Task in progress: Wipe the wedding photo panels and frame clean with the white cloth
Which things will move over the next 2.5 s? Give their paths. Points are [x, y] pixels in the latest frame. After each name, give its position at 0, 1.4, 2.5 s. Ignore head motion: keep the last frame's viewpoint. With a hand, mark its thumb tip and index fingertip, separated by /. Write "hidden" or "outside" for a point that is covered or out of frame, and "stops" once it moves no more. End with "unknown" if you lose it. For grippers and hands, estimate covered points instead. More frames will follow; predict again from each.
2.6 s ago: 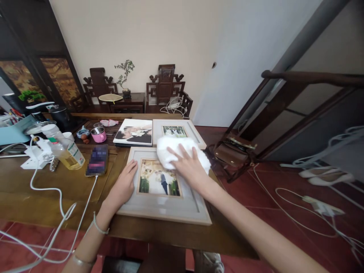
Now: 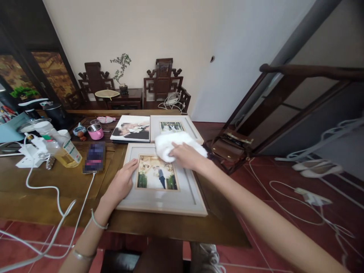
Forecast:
white folded cloth: [179, 147] [184, 182] [171, 149]
right hand: [180, 157]/[168, 158] [180, 202]/[164, 192] [168, 164]/[157, 157]

